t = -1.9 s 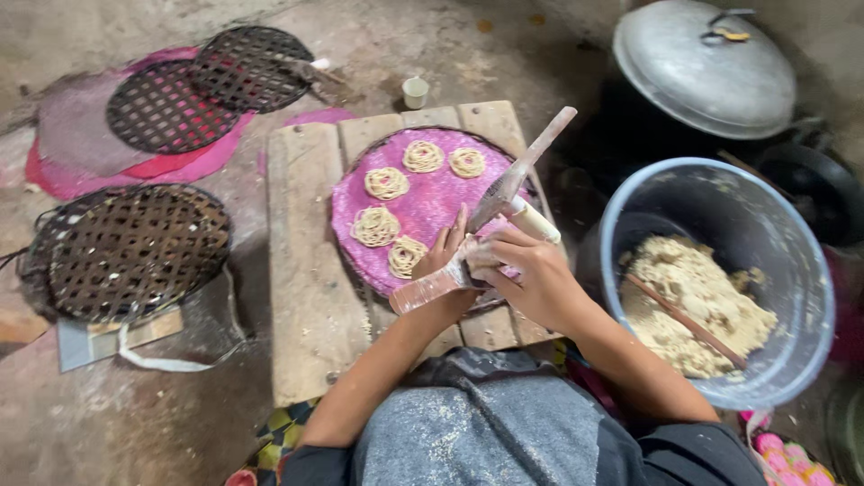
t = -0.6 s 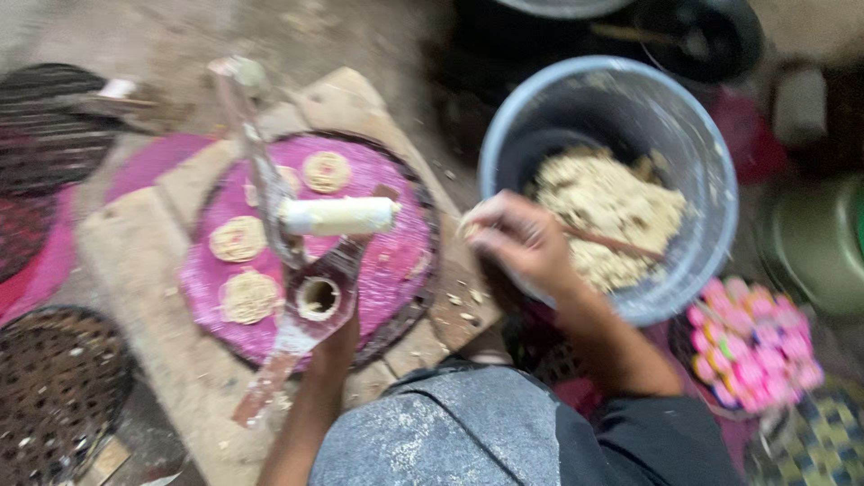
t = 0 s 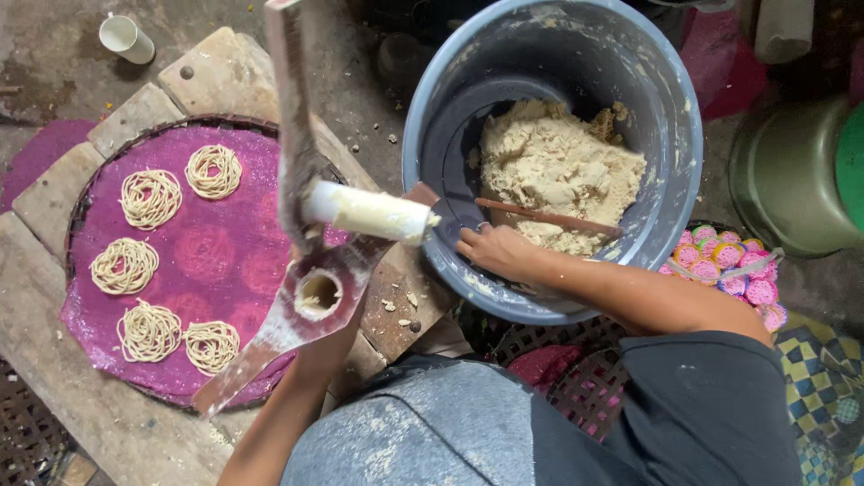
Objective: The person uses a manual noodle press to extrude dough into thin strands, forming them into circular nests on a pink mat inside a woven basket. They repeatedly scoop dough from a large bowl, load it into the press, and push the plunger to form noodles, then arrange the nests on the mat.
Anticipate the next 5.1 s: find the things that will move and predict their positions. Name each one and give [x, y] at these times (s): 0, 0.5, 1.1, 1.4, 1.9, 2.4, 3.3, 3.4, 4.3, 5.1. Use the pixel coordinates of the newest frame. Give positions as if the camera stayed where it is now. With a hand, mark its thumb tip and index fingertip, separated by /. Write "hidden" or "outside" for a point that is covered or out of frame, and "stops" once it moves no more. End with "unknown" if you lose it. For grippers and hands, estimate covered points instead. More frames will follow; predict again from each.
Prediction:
wooden noodle press: [317, 263] [300, 269] [288, 247] [385, 142] [413, 136] [405, 140] [9, 336] outside [127, 325] outside
small lump of dough: hidden [466, 244] [416, 226] [414, 232] [435, 239] [349, 269] outside outside [74, 357] hidden
left hand: [369, 261]/[362, 249] [341, 302]/[332, 287] [325, 284]/[313, 260] [407, 178]/[393, 154] [434, 178]/[425, 154] [428, 189]/[426, 182] [77, 355]/outside [55, 352]/outside [192, 370]/[218, 333] [113, 415]/[90, 389]
right hand: [483, 255]/[466, 241] [462, 232]/[454, 227] [420, 196]/[409, 212] [418, 203]/[405, 204] [436, 221]/[420, 209] [410, 254]/[404, 220] outside outside [39, 377]/outside outside

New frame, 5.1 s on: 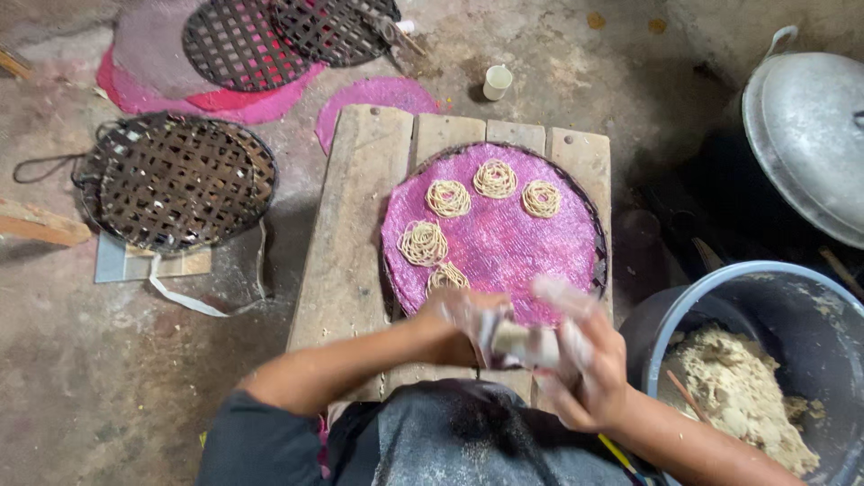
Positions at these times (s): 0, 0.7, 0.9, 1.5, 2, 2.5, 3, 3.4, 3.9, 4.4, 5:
wooden noodle press: [520, 340] [537, 222] [539, 189] [515, 176] [523, 174] [540, 184] [587, 195] [551, 275] [530, 297] [540, 299] [564, 289]
left hand: [509, 358]/[506, 329] [431, 152]/[487, 118] [429, 118]/[462, 94] [425, 102]/[437, 93] [430, 94]/[445, 87] [467, 169]/[478, 177] [451, 250]/[466, 237] [428, 192]/[492, 184] [439, 220]/[457, 223] [448, 222]/[467, 223] [504, 254]/[513, 262]
right hand: [538, 371]/[558, 320] [611, 240]/[548, 263] [600, 194]/[557, 239] [557, 192]/[542, 212] [568, 198]/[566, 212] [577, 208]/[561, 215] [628, 239]/[583, 237] [598, 294]/[557, 336] [569, 323]/[554, 336] [579, 326]/[566, 356] [603, 314]/[585, 322]

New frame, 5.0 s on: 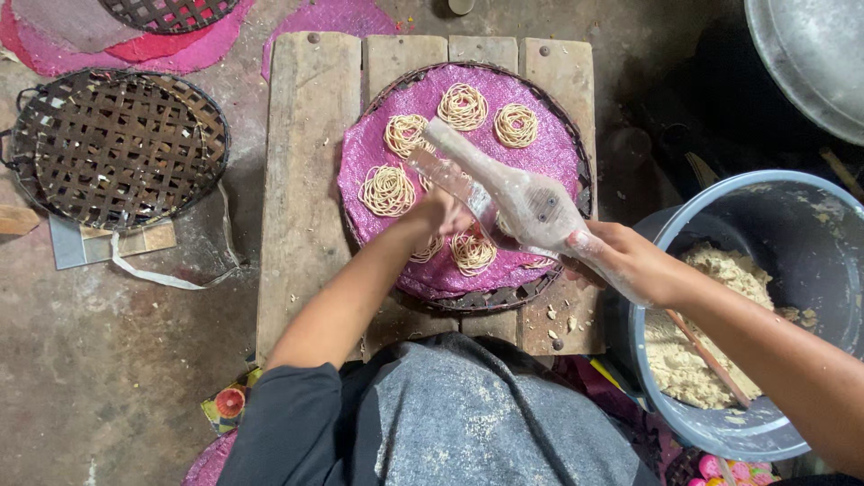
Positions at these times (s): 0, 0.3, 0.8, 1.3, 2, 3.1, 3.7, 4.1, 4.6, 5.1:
wooden noodle press: [532, 211] [549, 198] [553, 160] [546, 124] [560, 129] [595, 120] [614, 111] [630, 113] [629, 158] [597, 215]
left hand: [468, 180]/[480, 188] [469, 217]/[465, 185] [429, 48]/[463, 69] [423, 35]/[453, 55] [456, 43]/[514, 65] [501, 16]/[526, 44] [518, 28]/[538, 48] [560, 48]/[585, 86] [546, 98]/[572, 79] [495, 125]/[519, 155]
right hand: [574, 233]/[558, 245] [587, 223]/[570, 234] [599, 173]/[578, 220] [583, 139]/[587, 183] [601, 143]/[583, 172] [629, 136]/[619, 181] [655, 129]/[643, 150] [669, 133]/[649, 162] [683, 180]/[656, 217] [632, 236]/[615, 247]

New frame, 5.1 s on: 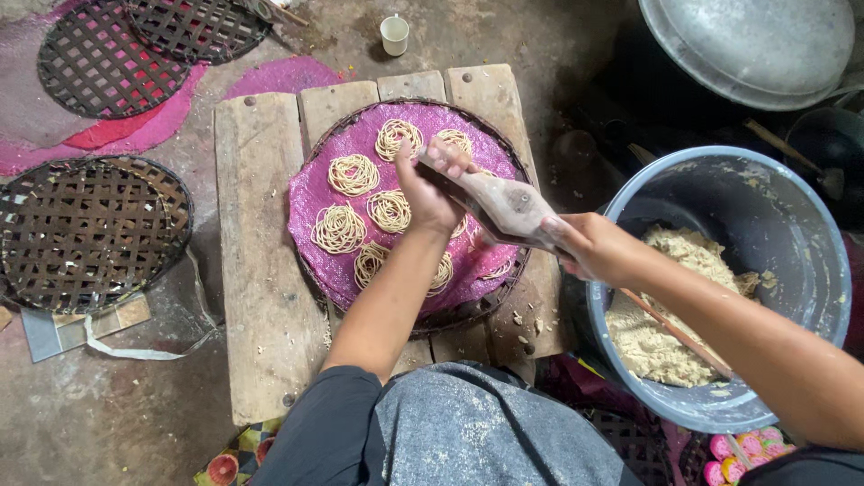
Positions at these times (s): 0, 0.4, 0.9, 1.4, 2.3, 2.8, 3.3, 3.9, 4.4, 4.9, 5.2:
wooden noodle press: [513, 207] [512, 200] [538, 189] [584, 179] [696, 238] [702, 235] [657, 202] [466, 80] [473, 78] [479, 73] [479, 73]
round pink mat with noodle nests: [405, 212] [405, 212] [405, 212] [405, 212] [405, 212] [405, 212] [405, 212] [405, 212] [405, 212] [412, 200] [422, 188]
left hand: [405, 141]/[432, 164] [404, 131]/[433, 155] [461, 136]/[496, 165] [475, 203]/[488, 181] [508, 201]/[506, 191] [494, 205]/[504, 201] [434, 195]/[452, 171] [287, 263]/[276, 239] [296, 227]/[284, 214] [301, 225]/[292, 217] [305, 213]/[295, 206]
right hand: [545, 220]/[541, 234] [547, 212]/[542, 221] [579, 202]/[583, 222] [617, 209]/[593, 208] [714, 286]/[664, 262] [716, 293]/[662, 279] [663, 262]/[609, 240] [476, 101]/[494, 77] [499, 109]/[509, 88] [504, 175]/[509, 172] [510, 167]/[519, 163]

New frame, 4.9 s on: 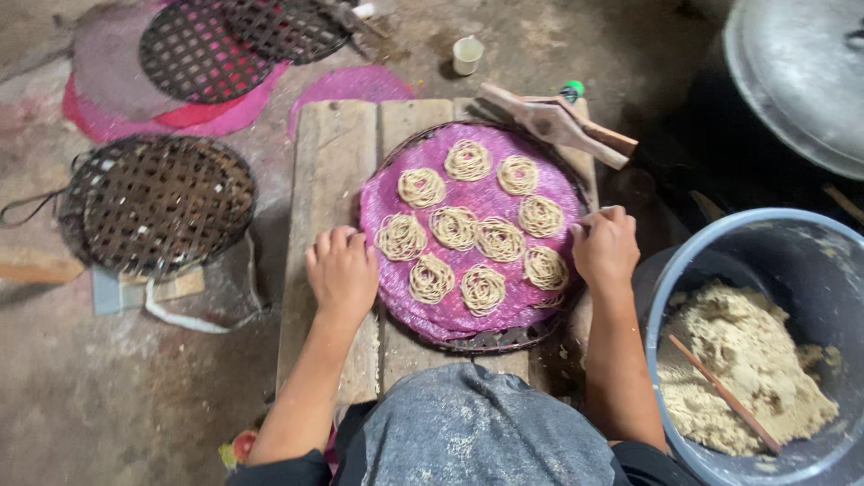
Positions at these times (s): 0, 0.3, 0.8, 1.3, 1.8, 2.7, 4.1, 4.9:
round pink mat with noodle nests: [470, 232] [483, 222] [499, 222] [503, 222] [436, 177] [139, 354] [180, 374] [180, 374]
round pink mat with bluish streaks: hidden hidden hidden hidden hidden hidden [52, 376] [483, 244]
left hand: [371, 250]/[363, 240] [375, 239]/[366, 230] [395, 244]/[378, 231] [403, 245]/[383, 236] [258, 225]/[240, 217] [6, 447]/outside [217, 354]/[199, 328] [477, 265]/[467, 219]
right hand: [574, 228]/[579, 225] [580, 219]/[589, 216] [591, 219]/[601, 217] [594, 216]/[602, 199] [480, 154]/[481, 144] [109, 294]/[104, 286] [368, 275]/[340, 223] [557, 229]/[574, 207]

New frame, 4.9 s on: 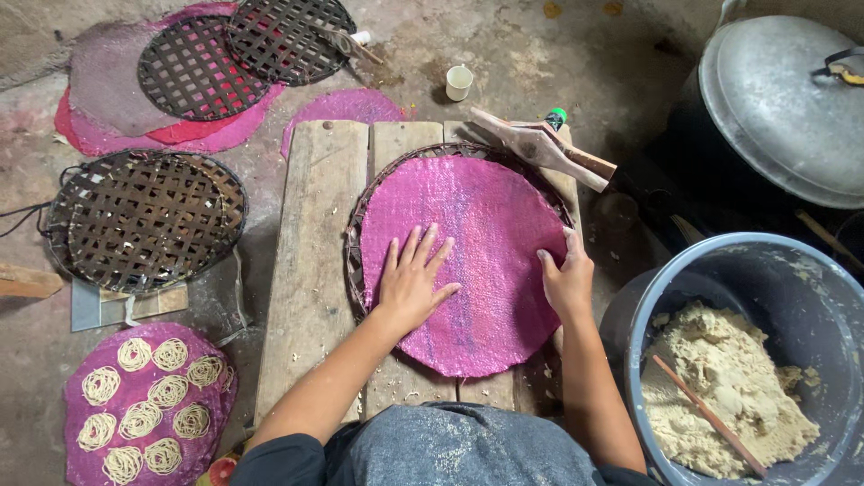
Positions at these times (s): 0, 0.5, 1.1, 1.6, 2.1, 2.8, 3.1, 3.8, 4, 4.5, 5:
wooden noodle press: [540, 144] [540, 144] [533, 143] [454, 340] [469, 368] [466, 231] [467, 233] [527, 278] [524, 281] [633, 344] [653, 342]
round pink mat with bluish streaks: [462, 263] [466, 241] [465, 267] stops
left hand: [458, 287]/[448, 239] [448, 276]/[427, 224] [443, 285]/[420, 236] [462, 364]/[473, 327] [451, 373]/[466, 350] [476, 279]/[474, 272] [487, 266]/[482, 249] [548, 311]/[546, 286] [546, 319]/[543, 313] [649, 386]/[643, 361] [666, 384]/[674, 350]
right hand: [541, 250]/[558, 227] [543, 230]/[556, 217] [546, 175]/[563, 141] [519, 335]/[525, 306] [582, 413]/[579, 393] [585, 283]/[601, 236] [562, 264]/[573, 246] [619, 371]/[622, 352] [717, 442]/[721, 427] [736, 462]/[735, 450] [670, 412]/[666, 391]

